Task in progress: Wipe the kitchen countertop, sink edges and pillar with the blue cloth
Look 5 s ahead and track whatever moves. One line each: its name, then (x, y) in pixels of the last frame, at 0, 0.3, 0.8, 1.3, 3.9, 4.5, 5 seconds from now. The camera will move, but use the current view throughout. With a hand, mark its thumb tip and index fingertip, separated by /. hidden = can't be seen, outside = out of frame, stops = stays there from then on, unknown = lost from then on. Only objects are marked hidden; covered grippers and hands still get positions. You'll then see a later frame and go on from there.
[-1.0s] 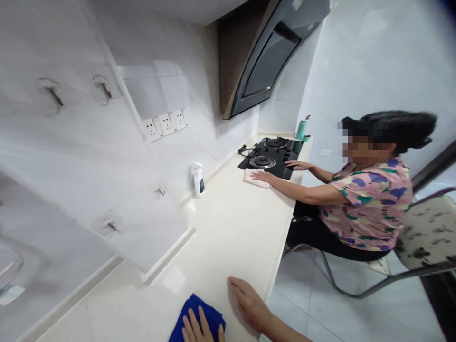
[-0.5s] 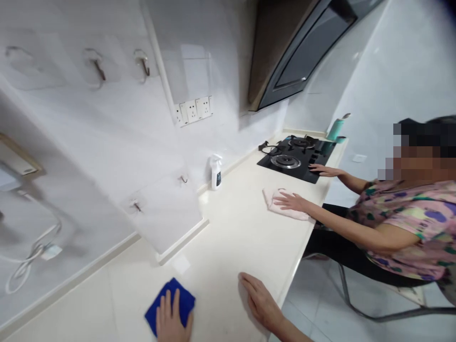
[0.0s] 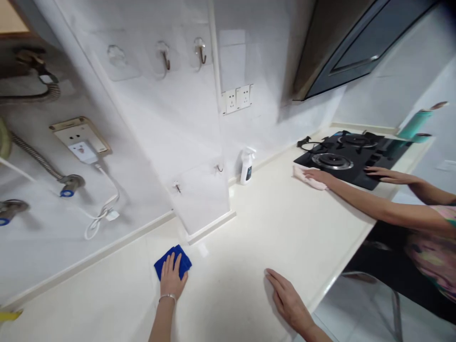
blue cloth: (172, 264) (173, 267) (172, 240) (169, 230) (101, 276) (173, 243) (198, 286)
left hand: (184, 271)/(180, 255) (180, 266)/(173, 256) (180, 237)/(178, 228) (176, 228)/(174, 222) (112, 263)/(101, 265) (182, 241)/(176, 233) (209, 288)/(203, 270)

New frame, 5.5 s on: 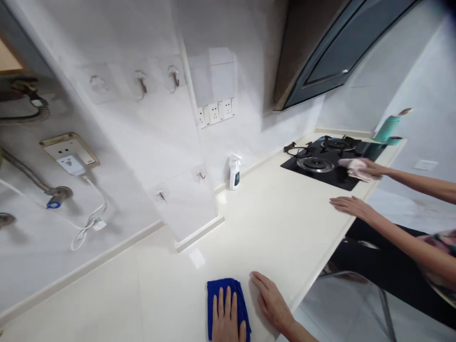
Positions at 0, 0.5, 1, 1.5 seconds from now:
blue cloth: (227, 308) (239, 288) (238, 291) (262, 265)
left hand: (239, 323)/(236, 296) (249, 310)/(252, 282) (168, 328)/(159, 311) unknown
right hand: (264, 295)/(251, 279) (265, 290)/(256, 273) (235, 293)/(223, 274) (259, 266)/(252, 250)

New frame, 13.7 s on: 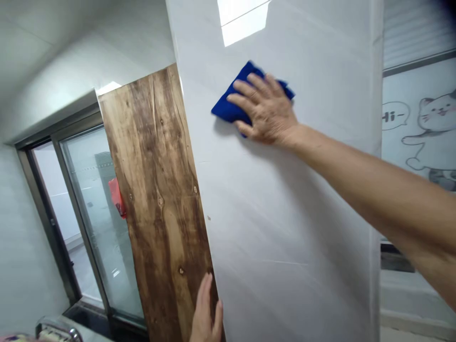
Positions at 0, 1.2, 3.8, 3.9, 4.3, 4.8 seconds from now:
blue cloth: (251, 98) (346, 254) outside outside outside (386, 257)
right hand: (239, 126)/(244, 111) (329, 273)/(328, 250) outside outside unknown

